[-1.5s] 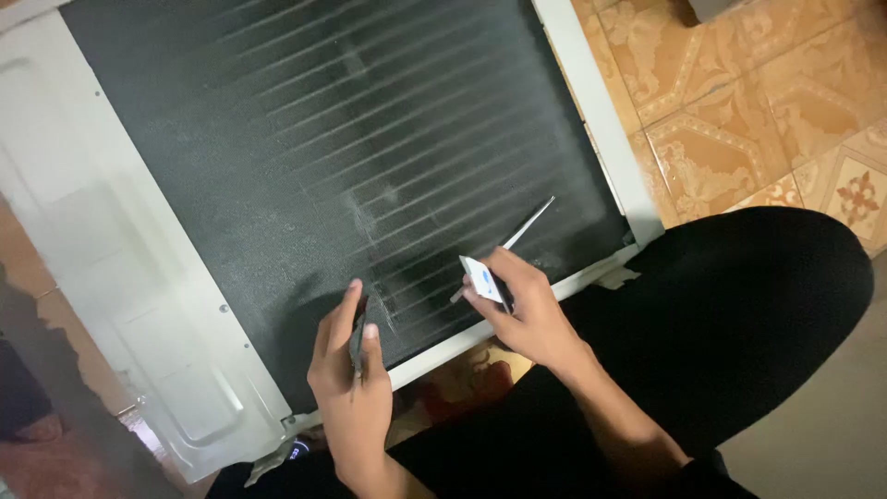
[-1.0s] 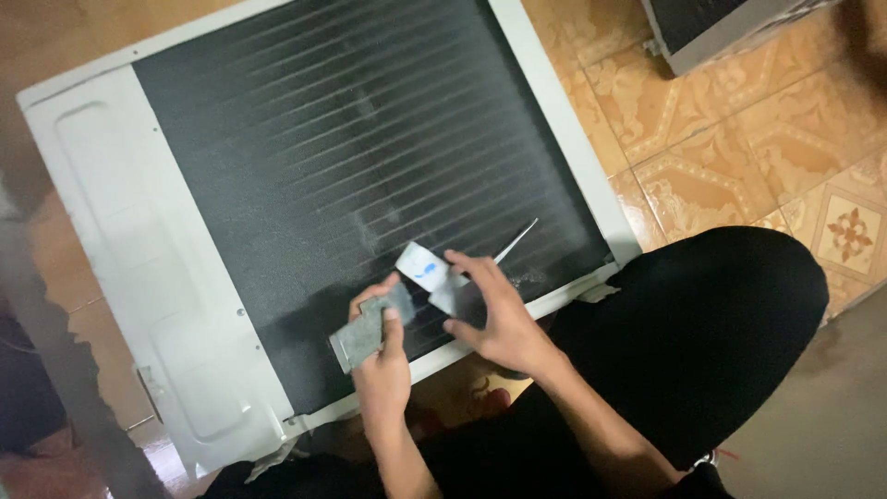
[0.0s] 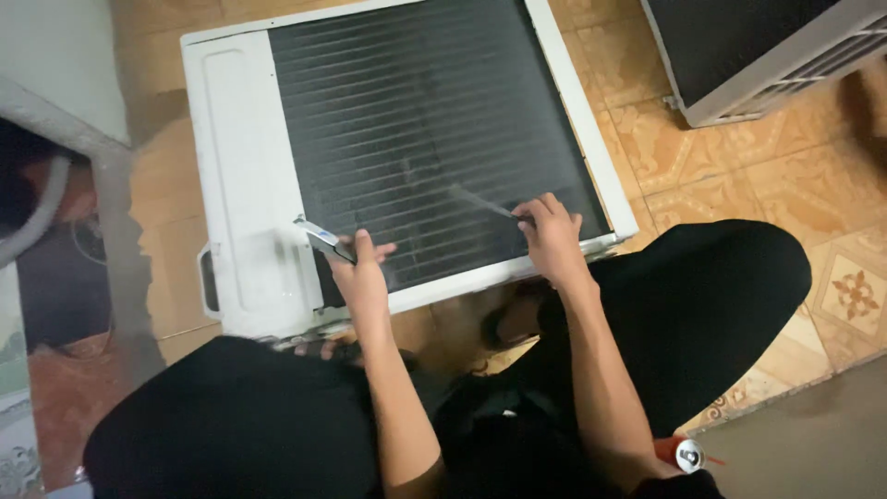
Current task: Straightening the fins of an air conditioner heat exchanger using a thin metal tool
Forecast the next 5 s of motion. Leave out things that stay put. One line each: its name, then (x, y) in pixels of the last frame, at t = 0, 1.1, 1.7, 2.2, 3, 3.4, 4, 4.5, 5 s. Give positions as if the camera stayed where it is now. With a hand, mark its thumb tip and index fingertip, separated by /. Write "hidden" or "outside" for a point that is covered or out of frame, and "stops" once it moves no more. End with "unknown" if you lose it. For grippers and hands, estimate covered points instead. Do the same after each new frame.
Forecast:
thin metal tweezers: (491, 207) (618, 290) (588, 315) (579, 325) (577, 327) (574, 326) (571, 347) stops
stack of small grey metal plates and a card: (327, 243) (387, 277) (390, 288) (393, 288) (396, 290) (396, 289) (399, 287) stops
left hand: (362, 233)/(355, 240) (401, 292)/(385, 293) (405, 305)/(392, 303) (407, 306)/(392, 302) (410, 308)/(393, 303) (410, 307)/(396, 305) (409, 303)/(393, 298) stops
right hand: (519, 224)/(516, 218) (574, 282)/(575, 281) (542, 312)/(544, 304) (534, 318)/(538, 311) (532, 318)/(537, 314) (530, 318)/(537, 313) (524, 324)/(527, 321) (528, 322)/(527, 325) (530, 316)/(530, 322)

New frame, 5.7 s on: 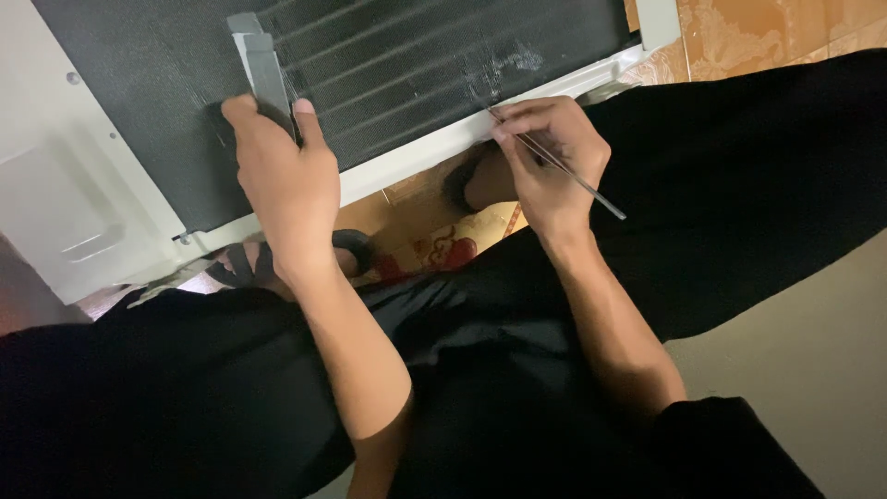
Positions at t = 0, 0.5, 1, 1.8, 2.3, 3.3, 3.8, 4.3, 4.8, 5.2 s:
thin metal tweezers: (557, 162) (556, 157) (571, 152) (551, 157) (557, 148) (556, 151) (551, 153) (546, 158) (541, 153) (541, 152)
right hand: (493, 132)/(504, 132) (493, 128)/(501, 129) (504, 101)/(516, 115) (496, 128)/(498, 129) (491, 115)/(496, 124) (493, 125)/(505, 124) (493, 125)/(499, 129) (486, 120)/(483, 130) (485, 116)/(483, 130) (483, 112)/(484, 134)

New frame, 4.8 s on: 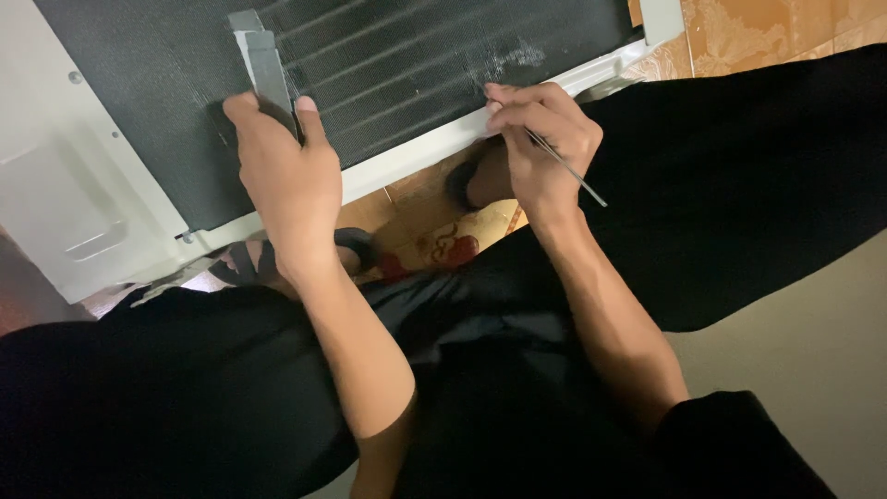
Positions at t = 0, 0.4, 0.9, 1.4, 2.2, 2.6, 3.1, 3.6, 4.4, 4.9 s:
thin metal tweezers: (547, 148) (547, 146) (553, 135) (546, 135) (543, 140) (545, 135) (546, 127) (566, 101) (569, 117) (573, 107)
left hand: (301, 105)/(272, 105) (298, 103)/(272, 103) (297, 102)/(272, 103) (292, 99)/(266, 99) (289, 97)/(264, 100) (292, 97)/(265, 98) (292, 92)/(265, 93) (293, 95)/(269, 95) (290, 90)/(261, 88) (293, 94)/(267, 95)
right hand: (491, 110)/(489, 125) (489, 106)/(490, 128) (492, 102)/(494, 124) (489, 98)/(493, 125) (488, 104)/(499, 108) (488, 101)/(501, 102) (489, 93)/(499, 108) (503, 78)/(525, 91) (488, 84)/(515, 91) (496, 84)/(520, 83)

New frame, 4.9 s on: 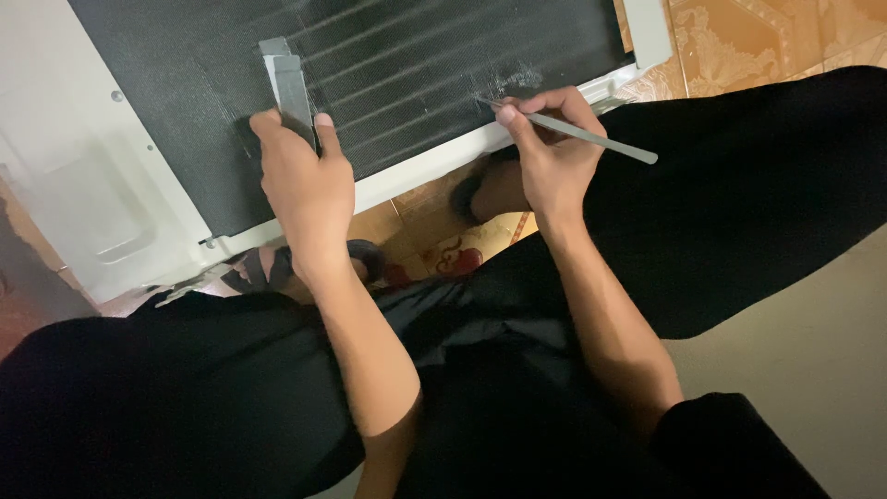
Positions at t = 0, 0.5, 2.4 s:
thin metal tweezers: (572, 132) (572, 131) outside
stack of small grey metal plates and a card: (288, 90) (289, 91) (346, 103)
left hand: (318, 122)/(295, 123) (319, 123)/(294, 125) (326, 104)/(327, 87)
right hand: (502, 112)/(524, 111) (505, 113)/(524, 112) (515, 13)/outside

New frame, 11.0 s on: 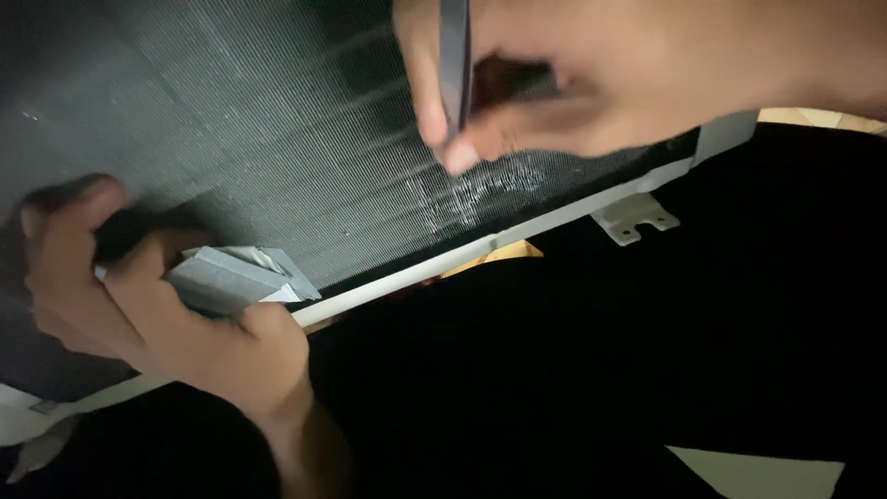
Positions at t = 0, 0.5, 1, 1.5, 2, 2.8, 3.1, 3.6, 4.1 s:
thin metal tweezers: (455, 55) (483, 50) (540, 80) (591, 108) (545, 108) (552, 116) (519, 110) (523, 106) (504, 116)
stack of small grey metal plates and a card: (236, 280) (170, 330) (229, 288) (259, 307) (238, 325) (252, 306) (251, 306) (255, 305) (258, 302)
left hand: (236, 280)/(200, 251) (154, 294)/(136, 264) (257, 297)/(200, 278) (228, 253)/(215, 283) (212, 282)/(198, 296) (228, 263)/(212, 280) (227, 273)/(213, 280) (230, 271)/(217, 280) (232, 267)/(217, 275)
right hand: (453, 155)/(453, 134) (474, 125)/(465, 93) unknown

